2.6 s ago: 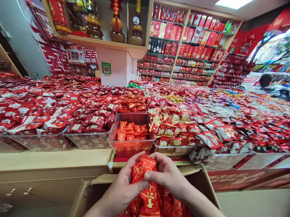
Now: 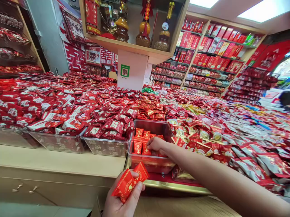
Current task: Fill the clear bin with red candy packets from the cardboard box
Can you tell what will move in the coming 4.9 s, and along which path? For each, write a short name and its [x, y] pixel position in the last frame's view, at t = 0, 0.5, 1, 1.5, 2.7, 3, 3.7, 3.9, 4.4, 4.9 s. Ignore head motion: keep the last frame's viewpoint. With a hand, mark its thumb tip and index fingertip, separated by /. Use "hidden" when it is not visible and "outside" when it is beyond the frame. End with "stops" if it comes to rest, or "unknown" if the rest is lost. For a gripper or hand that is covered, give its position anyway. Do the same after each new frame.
bunch of red candy packets: [130, 182] [133, 183] [133, 183] [139, 184] [145, 176] [144, 174] [142, 175] [142, 174] [140, 173] [146, 175]
left hand: [142, 184]/[136, 177] [144, 185]/[140, 178] [144, 183]/[140, 178] [150, 182]/[148, 178] [143, 176]/[146, 170] [143, 175]/[145, 173] [143, 177]/[146, 172] [144, 178]/[147, 172] [141, 175]/[145, 172] [146, 174]/[148, 185]

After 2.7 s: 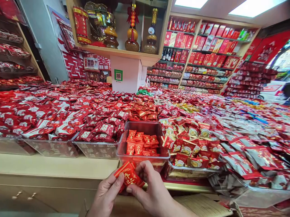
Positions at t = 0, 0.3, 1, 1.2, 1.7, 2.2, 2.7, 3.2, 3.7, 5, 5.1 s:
bunch of red candy packets: [129, 177] [127, 174] [126, 175] [126, 175] [125, 174] [129, 176] [130, 182] stops
left hand: [125, 176]/[131, 171] [125, 175]/[130, 173] [125, 177]/[131, 172] [126, 178]/[132, 173] [123, 176]/[130, 172] [128, 175]/[132, 185] [129, 177]/[134, 175] [129, 180]/[135, 178] [129, 180]/[135, 178] [131, 182]/[134, 177] [131, 182]/[134, 178]
right hand: [130, 190]/[136, 179] [130, 185]/[138, 183] [140, 142]/[139, 136] [138, 140]/[139, 137] [136, 146]/[133, 144] [135, 190]/[131, 185] [142, 131]/[141, 132] [139, 143]/[141, 141] [137, 138]/[135, 139] [133, 140]/[132, 136] [134, 138]/[135, 136]

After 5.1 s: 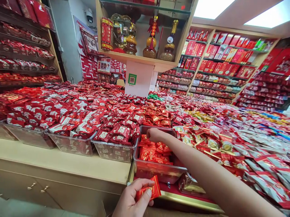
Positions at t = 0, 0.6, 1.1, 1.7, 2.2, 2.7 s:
bunch of red candy packets: [150, 189] [150, 190] [150, 189] [150, 189] [149, 187] [141, 175]
left hand: [154, 188]/[154, 184] [154, 187]/[155, 184] [153, 187]/[154, 183] [154, 187]/[154, 183] [152, 185]/[151, 177] [139, 174]/[137, 163]
right hand: [148, 141]/[148, 139] [152, 144]/[151, 141] [145, 142]/[145, 139] [141, 145]/[145, 143] [141, 144]/[143, 138] [145, 139]/[144, 138]

